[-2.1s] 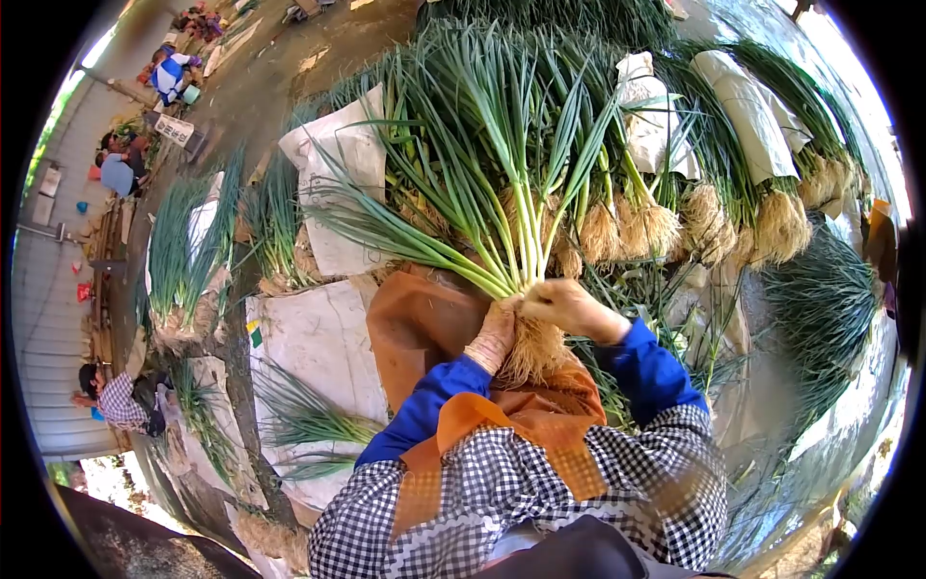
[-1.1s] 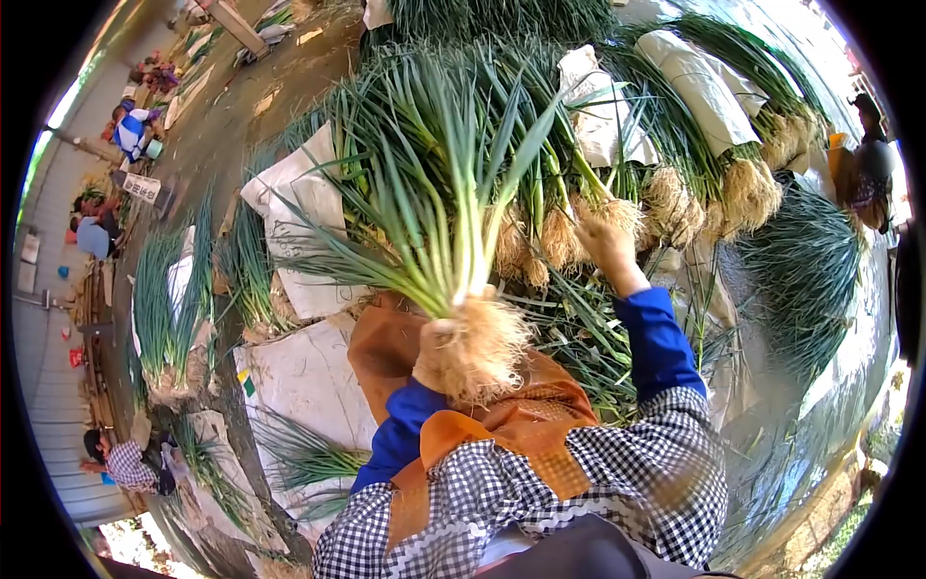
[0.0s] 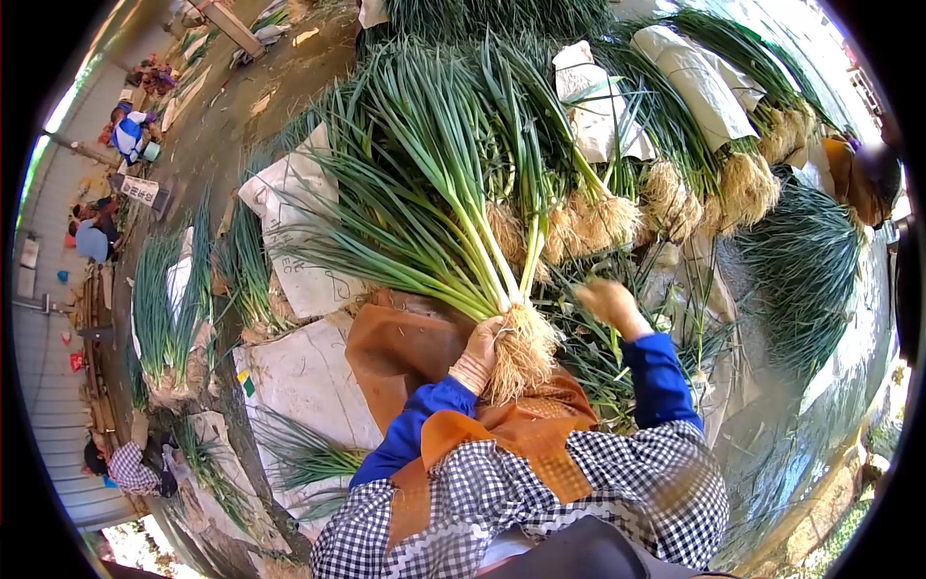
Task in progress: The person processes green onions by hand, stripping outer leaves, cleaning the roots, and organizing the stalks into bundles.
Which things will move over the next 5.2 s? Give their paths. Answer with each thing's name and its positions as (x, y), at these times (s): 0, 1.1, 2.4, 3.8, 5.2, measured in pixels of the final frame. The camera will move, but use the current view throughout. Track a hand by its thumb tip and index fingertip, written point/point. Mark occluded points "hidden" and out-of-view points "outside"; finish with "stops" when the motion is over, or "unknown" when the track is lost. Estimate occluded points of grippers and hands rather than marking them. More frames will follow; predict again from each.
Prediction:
large bunch of green onions: (460, 253) (454, 255) (440, 243) (401, 273) (250, 396)
left hand: (503, 316)/(515, 315) (496, 315)/(512, 312) (487, 322)/(504, 319) (394, 367)/(415, 357) (318, 473)/(323, 437)
right hand: (584, 286)/(590, 286) (554, 330)/(557, 336) (538, 212)/(537, 217) (545, 281)/(526, 281) (449, 240)/(448, 233)

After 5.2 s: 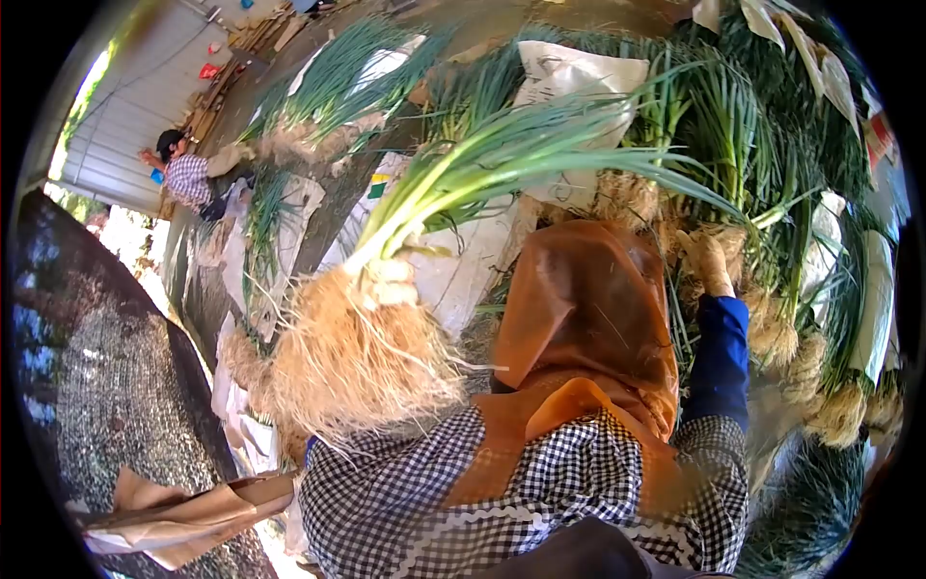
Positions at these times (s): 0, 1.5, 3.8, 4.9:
large bunch of green onions: (427, 195) (395, 246) (404, 282) (404, 282)
left hand: (468, 319)/(496, 291) (404, 308)/(424, 289) (428, 384)/(427, 383) (707, 323)/(710, 321)
right hand: (685, 240)/(686, 234) (450, 224)/(456, 238) (714, 423)/(717, 421) (728, 306)/(724, 301)

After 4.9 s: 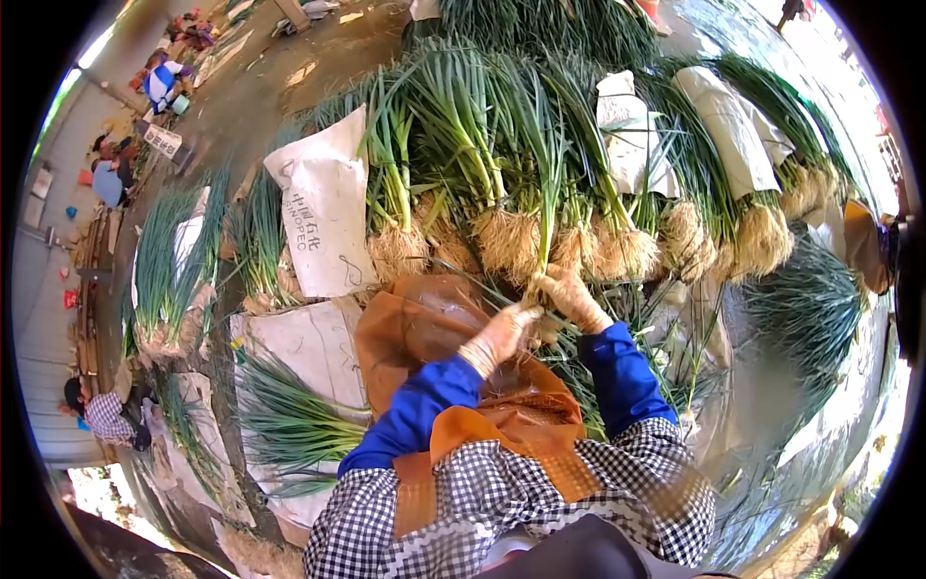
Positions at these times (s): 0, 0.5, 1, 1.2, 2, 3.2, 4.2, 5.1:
small bunch of green onions: (548, 210) (589, 236) (552, 235) (562, 243) (554, 217) (545, 244) (552, 244) (541, 255)
left hand: (533, 304)/(539, 297) (535, 307)/(545, 306) (543, 321)/(550, 326) (553, 332)/(558, 333) (528, 298)/(552, 295) (540, 323)/(544, 313) (534, 308)/(532, 294) (545, 332)/(538, 319)
right hand: (537, 279)/(533, 275) (612, 313)/(606, 320) (593, 335)/(595, 347) (560, 273)/(558, 283) (618, 230)/(632, 229) (564, 345)/(569, 356) (614, 424)/(623, 426) (573, 262)/(570, 268)

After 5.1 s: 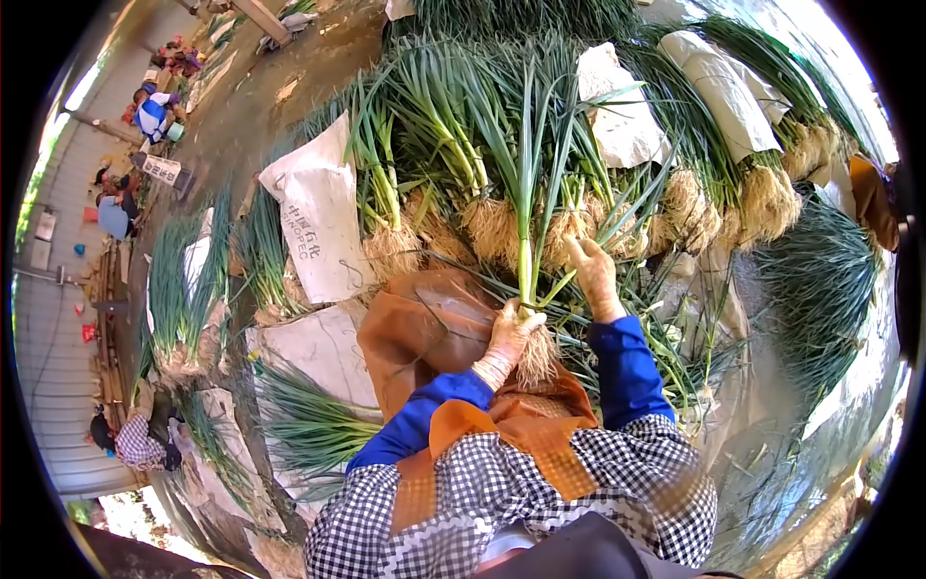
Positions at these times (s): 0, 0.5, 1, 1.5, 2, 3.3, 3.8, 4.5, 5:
small bunch of green onions: (531, 239) (517, 211) (458, 218) (502, 236) (511, 237) (468, 206) (497, 235) (509, 240) (504, 241)
left hand: (542, 317)/(534, 305) (523, 303)/(523, 292) (460, 280)/(476, 285) (516, 299)/(520, 293) (522, 311)/(517, 293) (493, 280)/(489, 287) (550, 319)/(546, 312) (537, 310)/(536, 302) (532, 302)/(534, 301)
right hand: (564, 242)/(563, 249) (524, 253)/(526, 260) (582, 260)/(607, 268) (533, 253)/(541, 248) (621, 263)/(619, 283) (590, 191)/(598, 186) (549, 277)/(552, 280) (628, 316)/(635, 327) (547, 289)/(547, 298)

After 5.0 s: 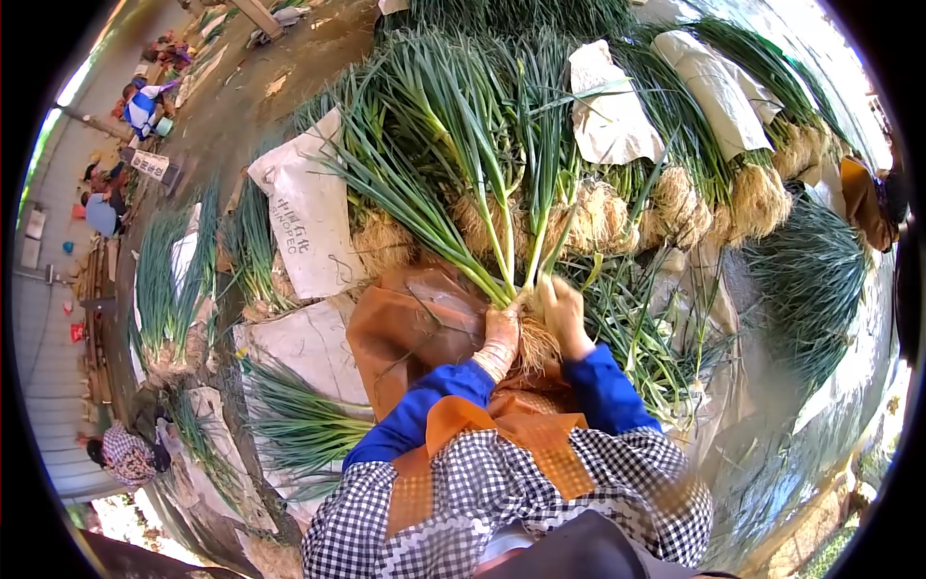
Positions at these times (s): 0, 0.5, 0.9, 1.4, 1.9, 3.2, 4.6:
small bunch of green onions: (498, 234) (489, 229) (494, 235) (484, 228) (485, 222) (503, 232) (473, 267)
left hand: (526, 295)/(528, 294) (539, 299)/(529, 292) (526, 296)/(524, 290) (508, 288)/(516, 287) (502, 288)/(512, 286) (527, 297)/(535, 293) (545, 332)/(549, 322)
right hand: (542, 282)/(541, 291) (524, 233)/(549, 224) (621, 325)/(622, 334) (559, 307)/(560, 320) (530, 237)/(524, 252) (537, 306)/(544, 312) (558, 241)/(554, 252)

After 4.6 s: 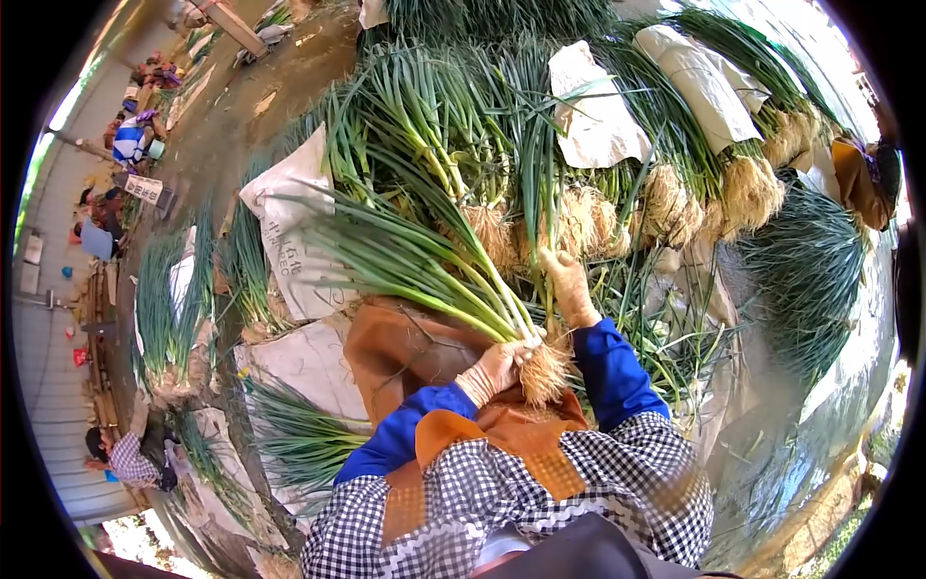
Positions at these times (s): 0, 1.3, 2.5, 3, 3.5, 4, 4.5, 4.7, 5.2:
small bunch of green onions: (460, 282) (458, 270) (454, 274) (454, 271) stops
left hand: (535, 343)/(540, 332) (532, 325)/(528, 308) (532, 329)/(535, 317) (525, 324)/(530, 316) (518, 325)/(521, 309) (499, 312)/(510, 301) stops
right hand: (543, 251)/(540, 262) (531, 268)/(540, 243) (542, 249)/(537, 263) (537, 350)/(560, 361) (513, 245)/(509, 262) (600, 336)/(612, 339) (509, 330)/(526, 333) (564, 341)/(577, 340) (512, 338)/(532, 346)

